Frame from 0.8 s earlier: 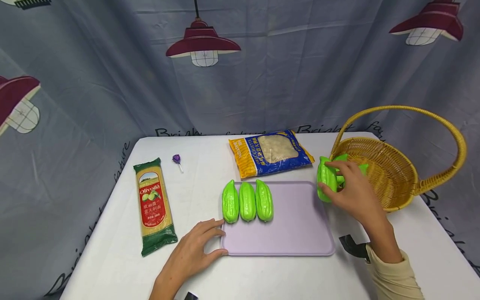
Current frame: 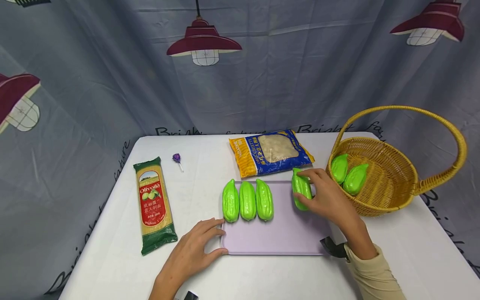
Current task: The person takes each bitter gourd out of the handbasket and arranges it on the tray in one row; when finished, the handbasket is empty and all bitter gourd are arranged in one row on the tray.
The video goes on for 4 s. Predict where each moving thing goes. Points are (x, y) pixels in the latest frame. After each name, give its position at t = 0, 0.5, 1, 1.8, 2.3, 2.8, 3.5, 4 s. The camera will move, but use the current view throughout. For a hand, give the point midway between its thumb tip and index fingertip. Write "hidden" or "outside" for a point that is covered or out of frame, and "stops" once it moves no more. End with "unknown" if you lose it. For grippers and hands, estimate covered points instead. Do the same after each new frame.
green bitter gourd: (301, 190) (291, 195) (284, 199) stops
right hand: (303, 185) (291, 191) (284, 195) (281, 193) (284, 192) (295, 183) (317, 175) (337, 172)

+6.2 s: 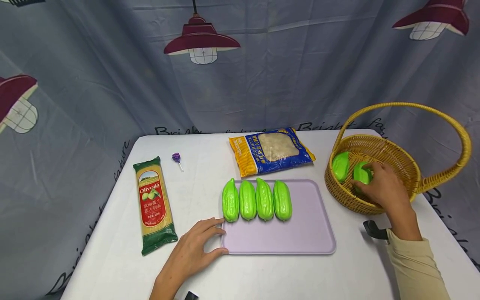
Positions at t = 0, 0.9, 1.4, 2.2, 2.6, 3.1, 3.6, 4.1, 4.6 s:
green bitter gourd: (362, 175) (363, 172) (363, 167) (338, 174) (323, 180) (309, 191) (301, 198) stops
right hand: (367, 176) (369, 170) (369, 167) (344, 176) (329, 180) (314, 188) (305, 193) stops

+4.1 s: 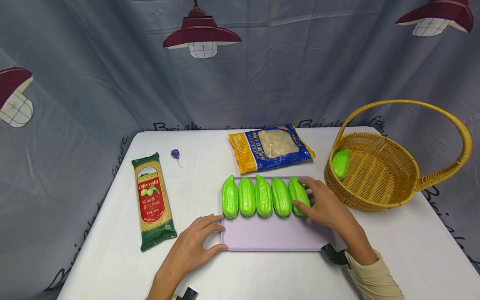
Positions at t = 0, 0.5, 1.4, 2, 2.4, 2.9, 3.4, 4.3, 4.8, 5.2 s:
green bitter gourd: (341, 163) (341, 163) (341, 163) (340, 162) (341, 163) (346, 164) (346, 163) (354, 164) (348, 172) (338, 181)
right hand: (302, 191) (301, 191) (325, 171) (342, 159) (344, 158) (352, 163) (355, 165) (360, 165) (355, 175) (344, 185)

